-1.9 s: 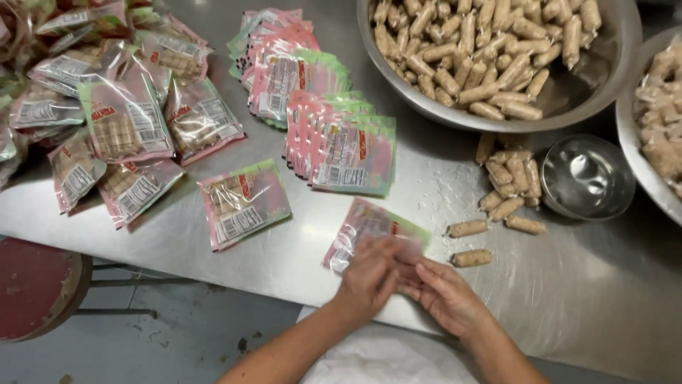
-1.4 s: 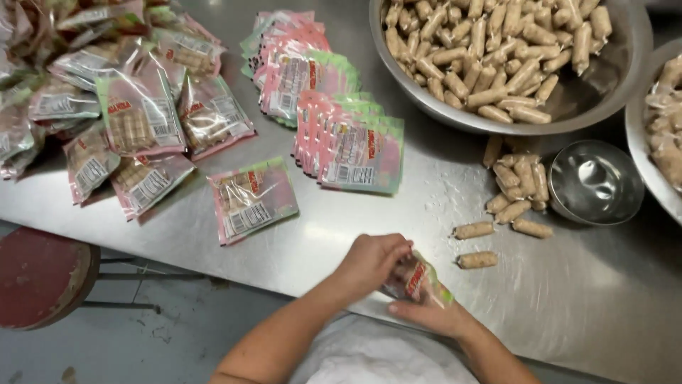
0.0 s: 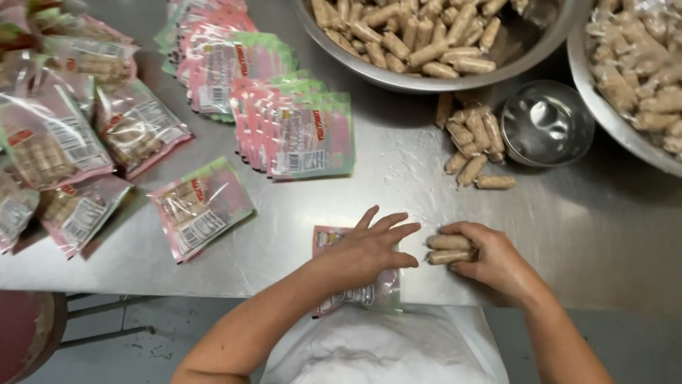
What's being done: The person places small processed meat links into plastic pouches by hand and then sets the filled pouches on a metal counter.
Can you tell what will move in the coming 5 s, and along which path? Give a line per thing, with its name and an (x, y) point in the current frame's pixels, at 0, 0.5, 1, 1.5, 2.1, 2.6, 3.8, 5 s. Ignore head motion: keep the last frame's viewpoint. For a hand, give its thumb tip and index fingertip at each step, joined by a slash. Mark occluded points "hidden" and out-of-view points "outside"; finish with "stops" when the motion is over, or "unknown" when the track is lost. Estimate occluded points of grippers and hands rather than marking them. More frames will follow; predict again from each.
pink and green plastic pouch: (357, 273) (364, 269) (379, 266) (387, 265) (375, 252) (375, 267) (378, 267) (372, 268)
pair of meat links: (450, 250) (420, 274) (378, 264) (370, 265) (364, 250) hidden hidden hidden
pair of meat links: (484, 176) (484, 176) (484, 176) (484, 176) (472, 174) (459, 271) hidden hidden
meat link: (456, 163) (456, 163) (456, 163) (456, 163) (456, 163) (456, 163) (465, 158) (396, 241)
left hand: (386, 261)/(413, 265) (398, 260)/(397, 263) (377, 236)/(372, 231) (370, 229)/(362, 229) (406, 255)/(418, 219) (369, 227)/(384, 206) (352, 236)/(349, 242) (360, 225)/(360, 229)
right hand: (454, 268)/(441, 230) (432, 282)/(426, 260) (390, 283)/(384, 266) (407, 267)/(405, 267) (482, 172)/(471, 162) (463, 281)/(468, 263) (453, 176)/(456, 172) (388, 249)/(395, 234)

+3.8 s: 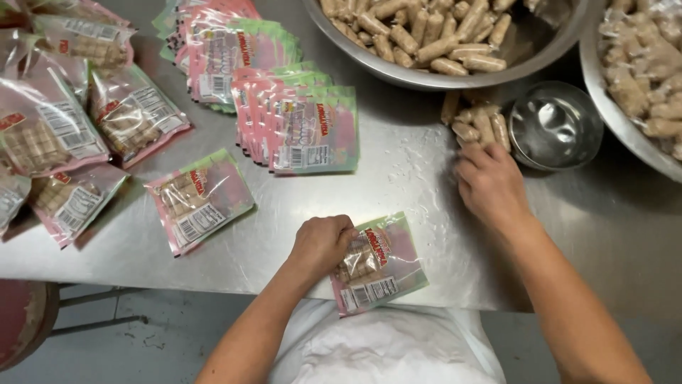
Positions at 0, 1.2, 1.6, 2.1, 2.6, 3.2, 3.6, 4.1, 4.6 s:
pink and green plastic pouch: (377, 263) (371, 264) (370, 264) (279, 216) (193, 201) (196, 195) stops
pink and green plastic pouch: (315, 130) (315, 130) (315, 130) (315, 130) (315, 130) (312, 119) (321, 128) (345, 233) (342, 232)
meat link: (469, 156) (396, 238) (372, 240) hidden hidden hidden hidden hidden hidden
pair of meat links: hidden (444, 147) (444, 147) (444, 147) (444, 147) (451, 139) (444, 183) (433, 240) (464, 203)
left hand: (352, 232)/(349, 237) (361, 221)/(360, 225) (363, 220)/(362, 225) (238, 208)/(241, 203) (232, 170)/(220, 145) (322, 160)/(322, 155) (322, 162)/(319, 165) (394, 256)/(377, 236) (371, 241)/(372, 244)
right hand: (456, 173)/(459, 170) (388, 246)/(395, 231) (382, 253)/(392, 206) (453, 214)/(452, 198) (445, 206)/(441, 202) (429, 162)/(433, 145) (450, 184)/(443, 167) (434, 233)/(432, 223) (475, 208)/(475, 192)

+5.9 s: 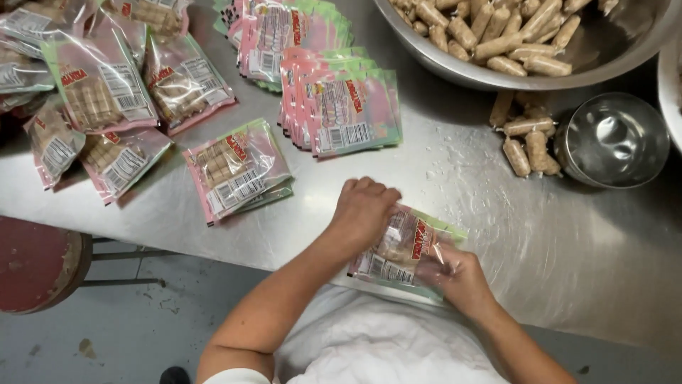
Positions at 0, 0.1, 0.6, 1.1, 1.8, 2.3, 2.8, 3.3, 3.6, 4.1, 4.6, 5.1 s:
pink and green plastic pouch: (407, 250) (404, 251) (396, 257) (397, 257) (392, 259) (394, 259) (394, 260) (390, 257) (382, 259) (383, 261) (397, 247) (398, 255)
pair of meat links: (527, 155) (527, 155) (527, 155) (508, 204) (420, 244) hidden hidden hidden hidden hidden hidden hidden
meat link: hidden hidden hidden (528, 169) (528, 169) (527, 169) (455, 257) (398, 236) hidden hidden hidden hidden
left hand: (397, 208)/(397, 203) (397, 209)/(389, 212) (374, 216)/(362, 224) (370, 216)/(368, 216) (380, 222)/(378, 217) (378, 226)/(374, 226) (380, 231)/(373, 230) (371, 219)/(368, 222) (372, 218)/(370, 222) (384, 213)/(381, 216) (391, 280)/(396, 268) (402, 293)/(407, 272)
right hand: (416, 274)/(414, 256) (408, 273)/(405, 257) (481, 206)/(470, 204) (502, 215)/(515, 188) (434, 255)/(443, 226) (527, 196)/(530, 180) (464, 266)/(465, 248) (433, 226)/(428, 208) (389, 252)/(391, 208) (406, 256)/(408, 213) (428, 299)/(412, 240) (421, 289)/(417, 254)

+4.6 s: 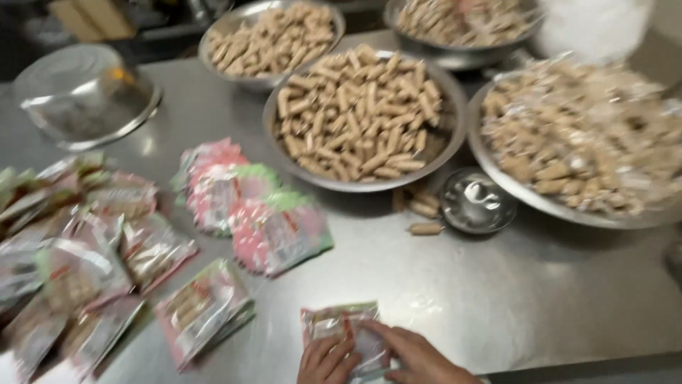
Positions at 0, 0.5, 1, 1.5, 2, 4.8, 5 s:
pink and green plastic pouch: (343, 336) (345, 342) (341, 345) (212, 346) (198, 314) hidden hidden
left hand: (356, 371)/(357, 358) (365, 380)/(361, 357) (363, 383)/(358, 358) (176, 378)/(187, 358) (242, 340)/(222, 302) (242, 236)/(242, 236) (286, 270)/(291, 254)
right hand: (390, 377)/(359, 326) (384, 370)/(367, 338) (368, 375)/(371, 371) (346, 308)/(347, 307) (345, 333)/(343, 330) (326, 317)/(328, 322) (330, 321)/(331, 325)

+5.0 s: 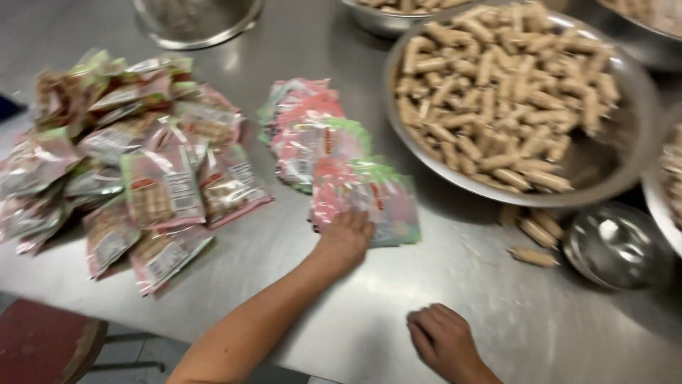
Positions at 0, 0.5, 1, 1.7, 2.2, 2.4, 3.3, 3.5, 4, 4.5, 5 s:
pink and green plastic pouch: (382, 211) (373, 199) (405, 324) (387, 332) (398, 334) (406, 332) (436, 378) outside (447, 364) (388, 314) outside
pink and green plastic pouch: hidden (369, 209) (378, 278) stops
pair of meat links: (535, 245) (535, 245) (535, 245) (535, 245) (535, 245) (535, 245) (535, 245) (535, 245) (535, 245) (535, 245) (522, 269)
left hand: (361, 241)/(369, 226) (343, 219)/(350, 209) (387, 343)/(394, 339) (432, 369)/(415, 359) (418, 360)/(412, 370) (430, 369)/(426, 376) (440, 334)/(428, 351) (439, 358)/(439, 363) (419, 318)/(414, 334) (358, 281)/(358, 277) (399, 338)/(410, 325)
right hand: (411, 321)/(410, 325) (425, 332)/(426, 337) (476, 325)/(453, 318) (425, 348)/(434, 319) (444, 352)/(459, 334) (440, 368)/(435, 342) outside/(407, 359) outside outside/(498, 362) (525, 300)/(522, 284) (519, 275)/(524, 266)

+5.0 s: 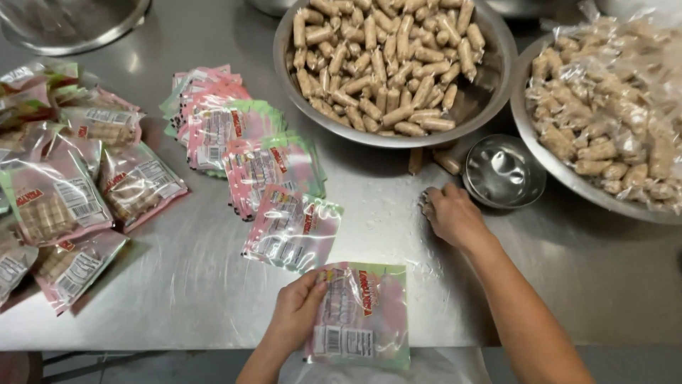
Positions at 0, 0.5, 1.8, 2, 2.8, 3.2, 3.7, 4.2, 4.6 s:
pink and green plastic pouch: (359, 315) (361, 315) (358, 308) (374, 300) (364, 301) (351, 309) (351, 298) (350, 302) (348, 303)
pair of meat links: (430, 203) (443, 293) hidden hidden (355, 304) hidden hidden hidden hidden
pair of meat links: (432, 161) (432, 161) (432, 161) (432, 161) (432, 161) (432, 161) (421, 161) (434, 218) (396, 290)
left hand: (323, 284)/(334, 271) (382, 308)/(400, 311) (421, 354)/(431, 333) (364, 275)/(366, 268) (352, 261)/(352, 259) (327, 268)/(324, 276) (319, 269)/(321, 270) (321, 268)/(320, 274) (329, 267)/(327, 260)
right hand: (427, 208)/(432, 199) (435, 306)/(425, 277) (391, 317)/(385, 296) (393, 318)/(384, 298) (366, 324)/(370, 318) (388, 309)/(358, 295) (409, 174)/(410, 161) (441, 227)/(432, 215) (403, 301)/(405, 294)

